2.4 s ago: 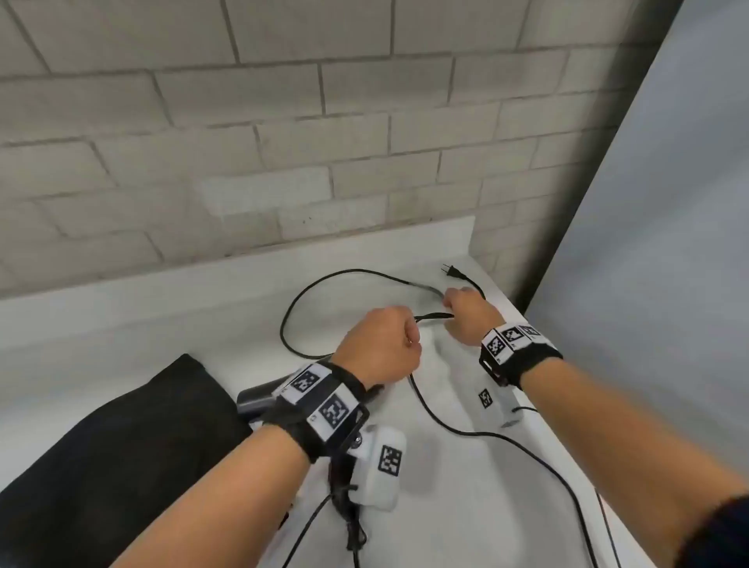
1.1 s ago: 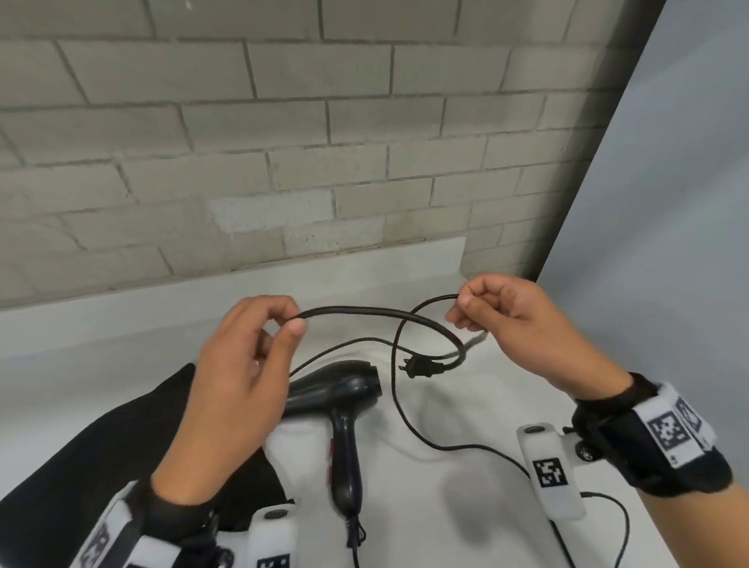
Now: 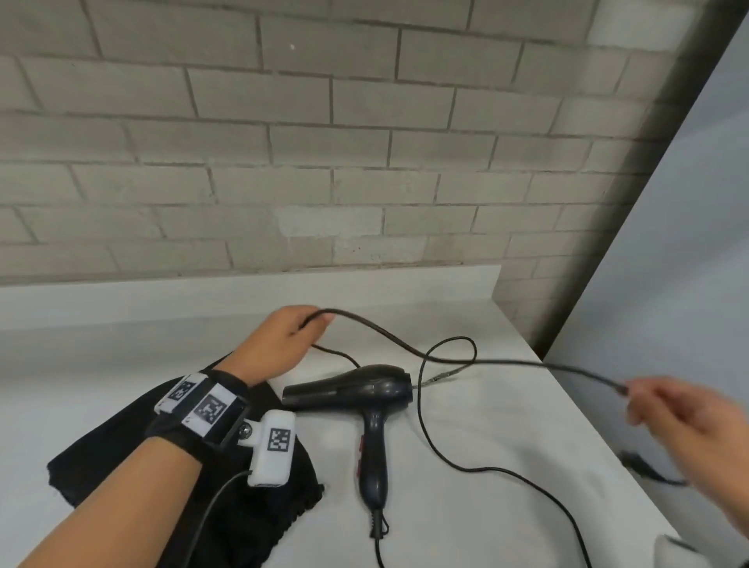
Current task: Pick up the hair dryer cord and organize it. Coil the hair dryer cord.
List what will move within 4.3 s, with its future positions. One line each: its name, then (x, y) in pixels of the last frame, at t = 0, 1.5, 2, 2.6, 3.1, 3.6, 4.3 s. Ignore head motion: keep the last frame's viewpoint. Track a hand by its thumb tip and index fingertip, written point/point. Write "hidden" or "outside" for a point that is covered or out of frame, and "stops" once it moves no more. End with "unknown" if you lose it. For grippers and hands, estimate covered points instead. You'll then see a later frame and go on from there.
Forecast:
black hair dryer power cord: (439, 360) (461, 454) (461, 445) (439, 324) (430, 313) (374, 359) (354, 384)
black hair dryer: (370, 398) (370, 398) (376, 395) (378, 436) (312, 496) (319, 503) (325, 513)
left hand: (333, 315)/(315, 342) (421, 486)/(452, 421) (434, 470)/(428, 401) (418, 316)/(385, 362) (287, 275)/(286, 309) (278, 296)/(312, 298) (342, 322)/(380, 332)
right hand: (637, 398)/(626, 409) (492, 552)/(502, 556) outside/(435, 566) (415, 326)/(420, 327) (489, 366)/(485, 381) (430, 449)/(430, 444) (373, 405)/(358, 406)

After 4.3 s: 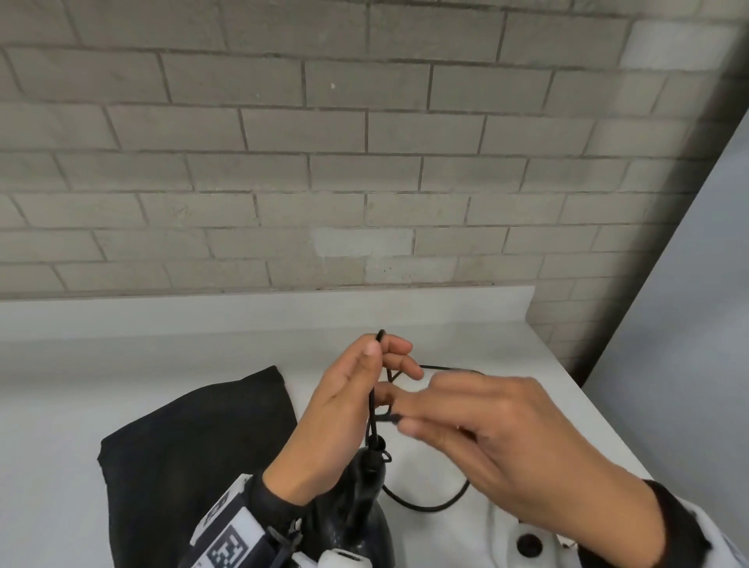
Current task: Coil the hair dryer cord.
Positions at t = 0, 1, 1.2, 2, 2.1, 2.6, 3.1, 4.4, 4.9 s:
black hair dryer power cord: (386, 398) (404, 358) (403, 359) (386, 377) (386, 376) (381, 388) (398, 373) (385, 355) (377, 379)
left hand: (375, 338)/(411, 350) (364, 350)/(385, 394) (362, 345)/(371, 401) (308, 330)/(344, 343) (317, 333)/(357, 340) (362, 352)/(400, 351) (392, 373)/(415, 395) (324, 353)/(352, 386) (348, 350)/(372, 382)
right hand: (404, 418)/(389, 420) (409, 340)/(410, 379) (406, 342)/(409, 383) (442, 494)/(438, 491) (454, 513)/(441, 500) (412, 462)/(404, 461) (413, 381)/(405, 372) (459, 461)/(458, 439) (465, 498)/(415, 462)

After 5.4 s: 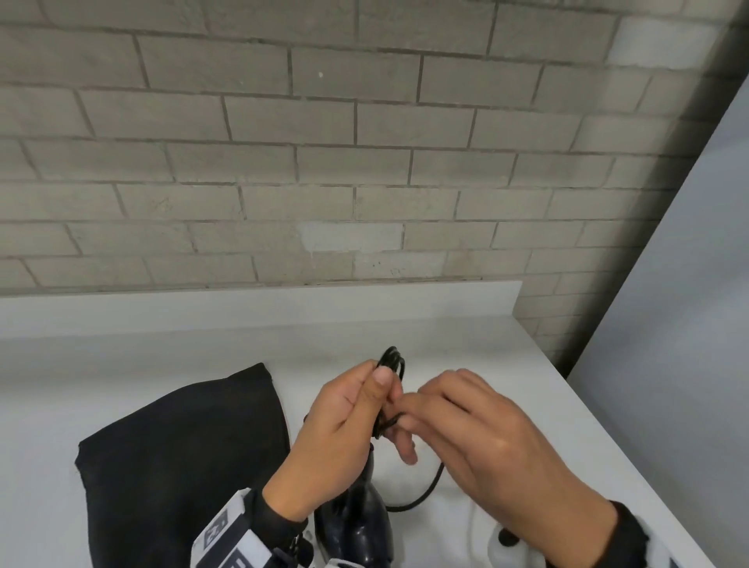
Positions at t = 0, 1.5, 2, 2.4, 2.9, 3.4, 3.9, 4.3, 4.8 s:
black hair dryer power cord: (392, 375) (404, 416) (408, 402) (407, 401) (423, 407) (412, 397) (402, 383) (410, 377) (402, 387)
black hair dryer: (355, 521) (355, 523) (357, 522) (356, 517) (361, 520) (363, 513) (362, 511) (372, 510) (362, 504)
left hand: (386, 364)/(399, 408) (400, 456)/(384, 453) (395, 400)/(380, 432) (396, 397)/(373, 425) (418, 401)/(397, 430) (397, 378)/(399, 388) (378, 354)/(379, 390) (386, 360)/(390, 388) (376, 351)/(383, 381)
right hand: (407, 415)/(395, 408) (429, 411)/(420, 419) (422, 404)/(428, 423) (426, 402)/(423, 372) (427, 370)/(415, 360) (411, 418)/(414, 412) (399, 423)/(407, 395) (403, 398)/(385, 429) (386, 511)/(392, 470)

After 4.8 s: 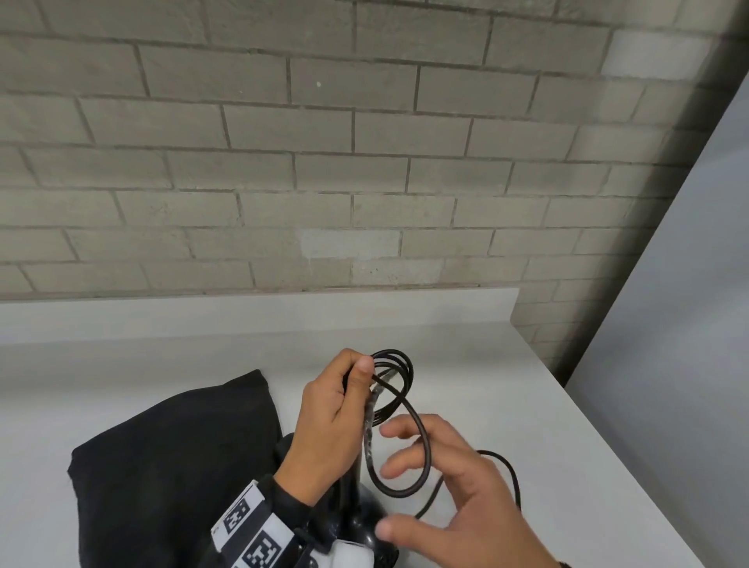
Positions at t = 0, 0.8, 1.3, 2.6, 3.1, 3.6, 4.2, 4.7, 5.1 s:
black hair dryer power cord: (396, 396) (390, 370) (405, 376) (393, 379) (391, 387) (382, 383) stops
black hair dryer: (355, 515) (351, 502) (359, 499) (359, 504) (358, 503) (356, 508) (353, 504) (352, 508) (355, 511)
left hand: (371, 359)/(377, 390) (363, 346)/(369, 375) (376, 345)/(382, 370) (372, 349)/(372, 375) (366, 349)/(371, 377) (364, 351)/(366, 378) (365, 350)/(367, 378) (358, 352)/(365, 381) (357, 355)/(358, 389)
right hand: (379, 522)/(385, 481) (491, 447)/(459, 455) (535, 476)/(547, 460) (433, 517)/(419, 469) unknown

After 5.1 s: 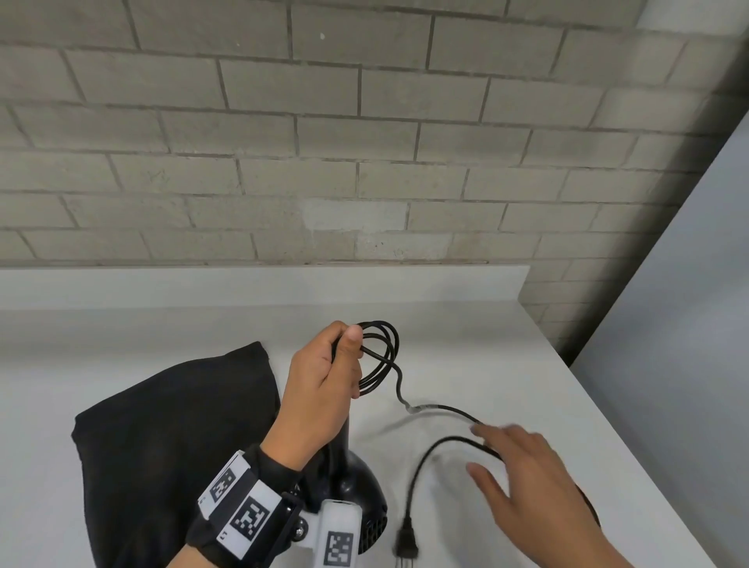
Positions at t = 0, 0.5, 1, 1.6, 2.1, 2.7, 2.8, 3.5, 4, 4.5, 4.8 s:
black hair dryer power cord: (383, 361) (371, 361) (370, 362) (374, 365) (382, 364) (392, 362) (389, 362) (384, 350) (383, 353) (397, 367) (397, 362)
left hand: (356, 329)/(357, 365) (350, 331)/(350, 371) (393, 365)/(391, 362) (361, 360)/(375, 379) (358, 355)/(361, 343) (372, 346)/(368, 372) (382, 355)/(368, 374) (368, 332)/(362, 364) (359, 332)/(363, 362) (366, 334)/(375, 360) (371, 329)/(374, 365)
right hand: (469, 468)/(461, 445) (381, 408)/(368, 396) (373, 340)/(355, 347) (357, 319)/(362, 339) (376, 332)/(382, 347) (391, 368)/(379, 362) (390, 365)/(378, 363) (376, 366)/(373, 363) (362, 418)/(358, 384) (439, 374)/(411, 343) (375, 435)/(421, 336)

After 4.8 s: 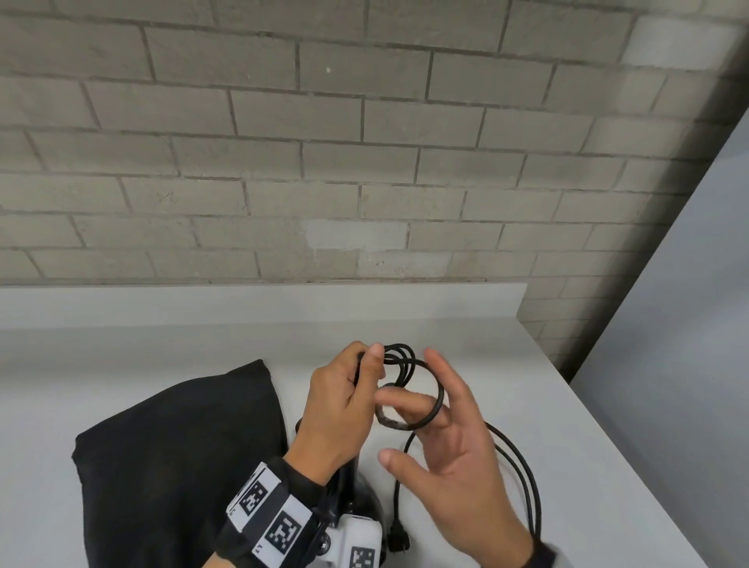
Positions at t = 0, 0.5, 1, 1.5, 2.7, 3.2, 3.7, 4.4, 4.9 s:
black hair dryer power cord: (404, 381) (396, 377) (385, 380) (386, 377) (381, 374) (375, 381) (370, 379) (371, 378) (379, 388)
left hand: (378, 348)/(380, 383) (363, 348)/(370, 384) (359, 349)/(364, 383) (368, 346)/(369, 379) (363, 347)/(365, 381) (350, 349)/(350, 386) (345, 348)/(348, 385) (345, 348)/(349, 383) (357, 350)/(359, 385)
right hand: (383, 453)/(427, 354) (396, 428)/(383, 422) (580, 516)/(542, 488) (364, 453)/(368, 425) (355, 416)/(355, 407) (459, 546)/(472, 554) (437, 512)/(431, 483) (416, 512)/(403, 509) (454, 566)/(441, 559)

